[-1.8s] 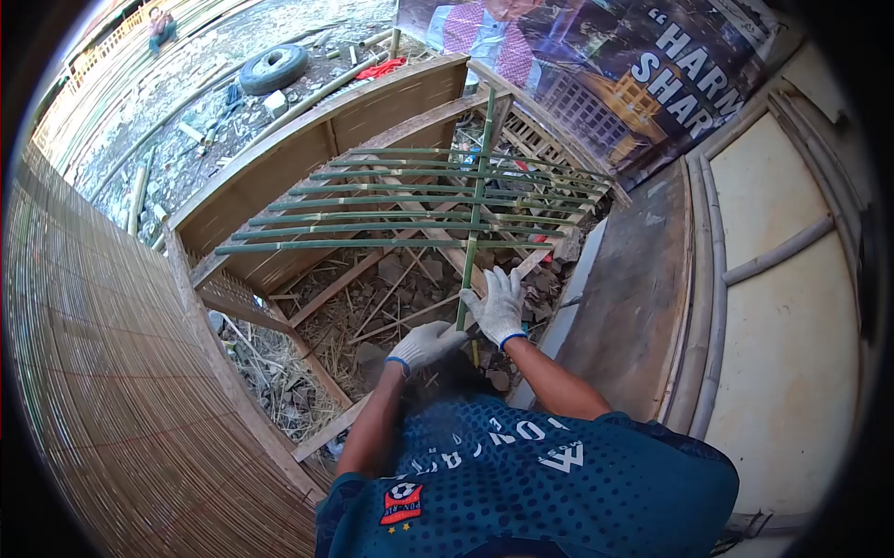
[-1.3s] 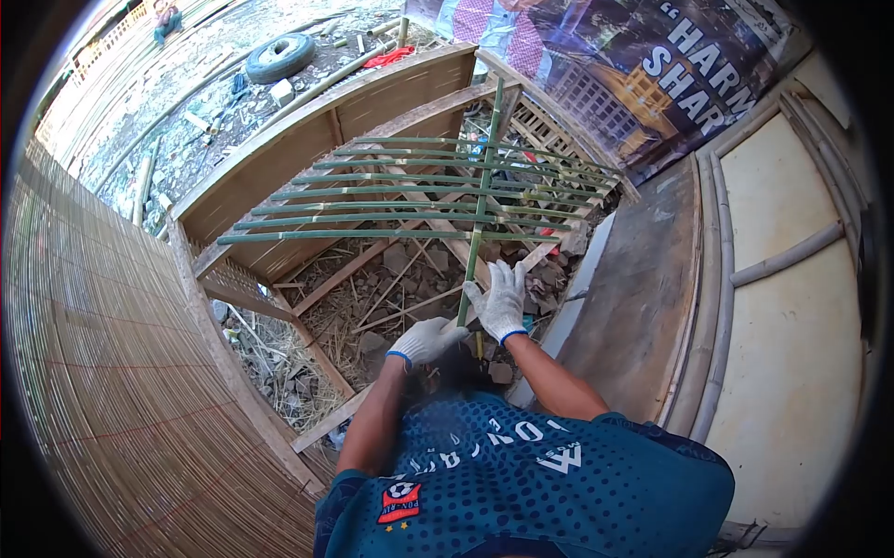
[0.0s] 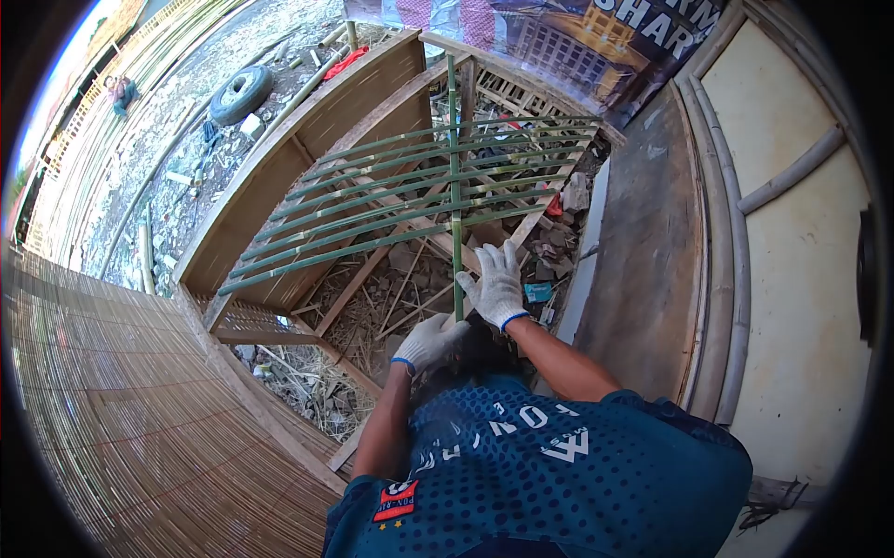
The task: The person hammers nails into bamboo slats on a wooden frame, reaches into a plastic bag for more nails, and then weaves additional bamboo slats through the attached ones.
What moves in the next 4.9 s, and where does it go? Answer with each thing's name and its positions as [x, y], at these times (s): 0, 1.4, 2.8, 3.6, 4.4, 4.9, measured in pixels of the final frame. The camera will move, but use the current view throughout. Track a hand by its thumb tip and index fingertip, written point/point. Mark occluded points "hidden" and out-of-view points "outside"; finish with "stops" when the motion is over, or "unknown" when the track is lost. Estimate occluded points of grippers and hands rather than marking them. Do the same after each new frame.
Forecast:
left hand: [467, 325]/[454, 327] [466, 325]/[454, 330] [472, 335]/[443, 330] [461, 346]/[439, 330] [466, 333]/[448, 326] [469, 323]/[449, 329]
right hand: [461, 278]/[482, 248] [464, 277]/[481, 249] [456, 245]/[457, 244] [428, 229]/[428, 224] [496, 247]/[500, 245] [584, 296]/[583, 290]

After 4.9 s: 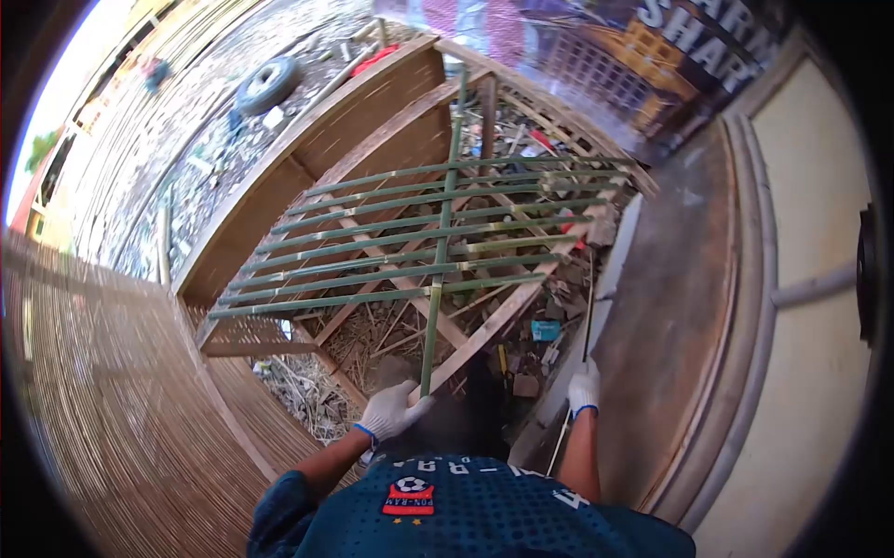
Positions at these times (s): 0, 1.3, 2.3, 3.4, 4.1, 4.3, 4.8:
thin green bamboo slat: [584, 360] [536, 417] [497, 383] [572, 118] [499, 121] [498, 141] [490, 174]
left hand: [432, 399]/[416, 395] [458, 303]/[458, 277] [475, 277]/[469, 272] [482, 311]/[483, 305] [483, 283]/[488, 287] [485, 266]/[494, 288] [481, 270]/[492, 288]
right hand: [580, 363]/[582, 355] [549, 526]/[557, 507] [500, 391]/[498, 382] outside [493, 24]/[489, 33] [487, 40]/[486, 49] [469, 132]/[485, 109]

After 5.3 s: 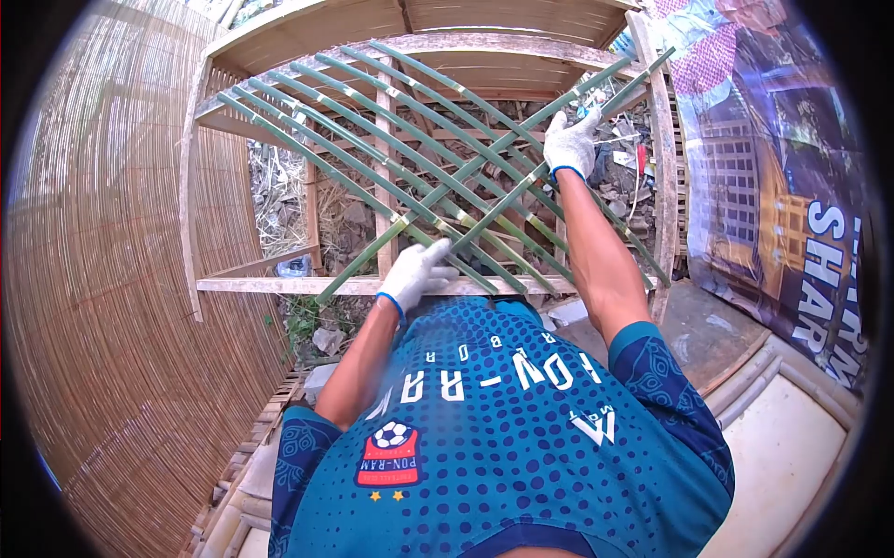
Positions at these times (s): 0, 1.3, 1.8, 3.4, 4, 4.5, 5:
wide green bamboo slat: [468, 169] [468, 169] [468, 169] [586, 137] [579, 100] [474, 169] [460, 155]
thin green bamboo slat: [548, 165] [598, 161] [546, 175] [533, 207] stops
left hand: [445, 239]/[448, 244] [404, 252]/[412, 242] [428, 276]/[425, 254] [344, 264]/[342, 263] [317, 239]/[327, 241] [317, 257]/[301, 247] [341, 263]/[331, 261]
right hand: [561, 116]/[600, 109] [682, 92]/[704, 54] [541, 165]/[542, 139] [669, 63]/[673, 68] [747, 22]/[744, 23] [591, 95]/[573, 94] [545, 81]/[525, 88]

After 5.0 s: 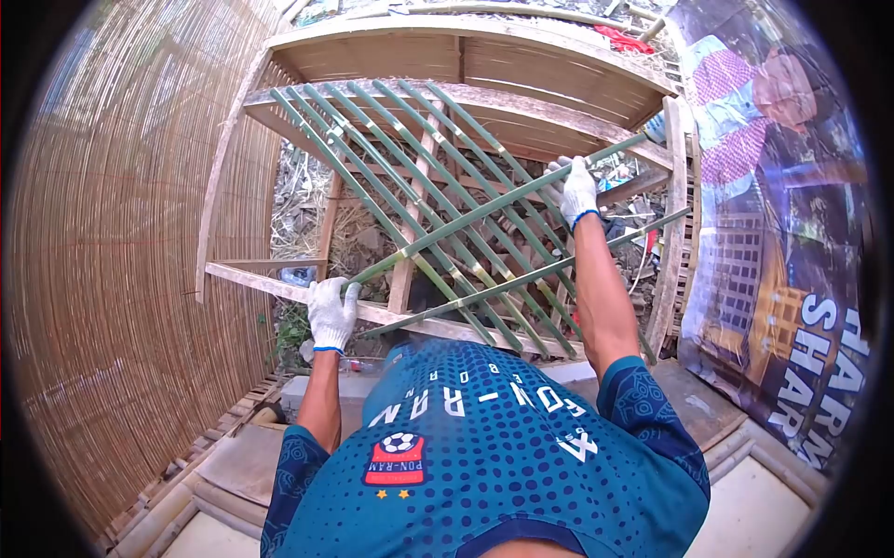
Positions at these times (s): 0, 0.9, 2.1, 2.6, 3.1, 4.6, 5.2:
wide green bamboo slat: [486, 209] [487, 198] [290, 204] [286, 209] [279, 219] stops
thin green bamboo slat: [542, 272] [542, 272] [518, 204] [348, 203] [348, 191] [370, 220] [364, 206]
left hand: [355, 287]/[346, 282] [353, 284]/[353, 274] [333, 271]/[327, 261] [330, 277]/[330, 265] [301, 255]/[287, 242] [348, 200]/[357, 199] [350, 204]/[357, 206]
right hand: [579, 156]/[559, 159] [561, 216]/[561, 217] [466, 259]/[471, 249] [348, 234]/[348, 222] [351, 228]/[354, 219] [466, 348]/[474, 342] [466, 347]/[475, 340]

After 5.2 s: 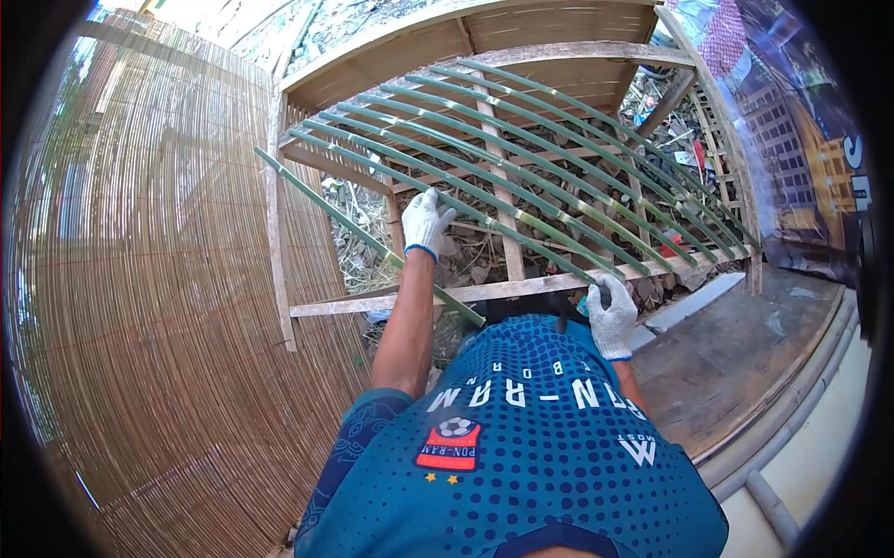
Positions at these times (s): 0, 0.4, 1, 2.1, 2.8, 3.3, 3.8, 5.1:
wide green bamboo slat: [359, 233] [359, 233] [359, 233] [398, 215] [415, 210] [414, 206] [407, 204] [417, 205]
left hand: [428, 190]/[436, 191] [432, 189]/[438, 192] [421, 191]/[431, 190] [395, 215]/[395, 209] [410, 208]/[408, 204] [408, 204]/[407, 201] [410, 205]/[413, 202] [411, 203]/[414, 203]
right hand: [594, 288]/[601, 278] [593, 292]/[601, 281] [596, 291]/[603, 282] [549, 311]/[542, 309] [569, 297]/[558, 296] stops

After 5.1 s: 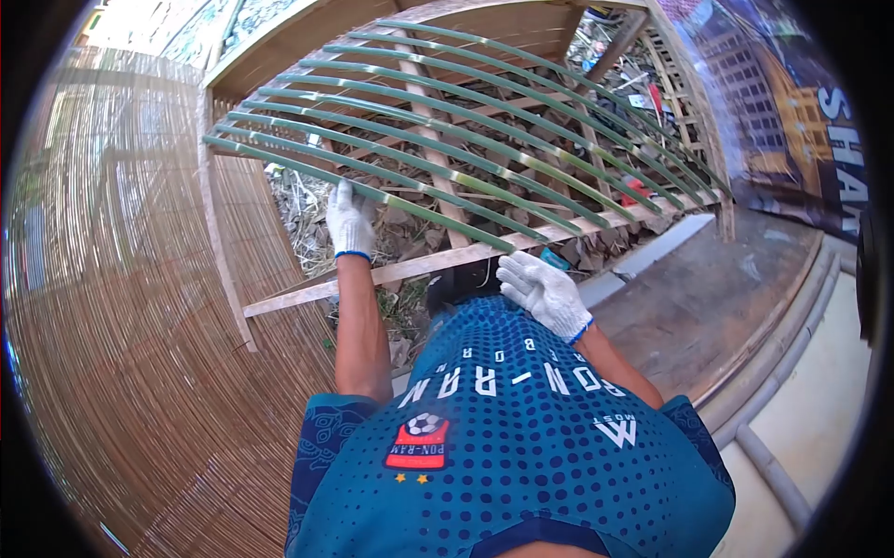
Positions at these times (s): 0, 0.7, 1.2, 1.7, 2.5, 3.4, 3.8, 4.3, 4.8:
wide green bamboo slat: [346, 183] [346, 182] [343, 182] [343, 182] [339, 181] [341, 156] stops
left hand: [343, 181]/[346, 180] [338, 180]/[344, 176] [341, 180]/[346, 180] [343, 181]/[347, 177] [328, 191]/[338, 183] [358, 372]/[368, 372] [334, 380]/[343, 378] [339, 344]/[343, 347] [358, 305]/[357, 303]
right hand: [529, 265]/[515, 252] [530, 270]/[511, 250] [555, 255]/[547, 245] [553, 254]/[545, 244] [552, 260]/[542, 252] [468, 281]/[462, 277] [433, 305]/[439, 294] [443, 318]/[449, 311] [503, 338]/[500, 340]

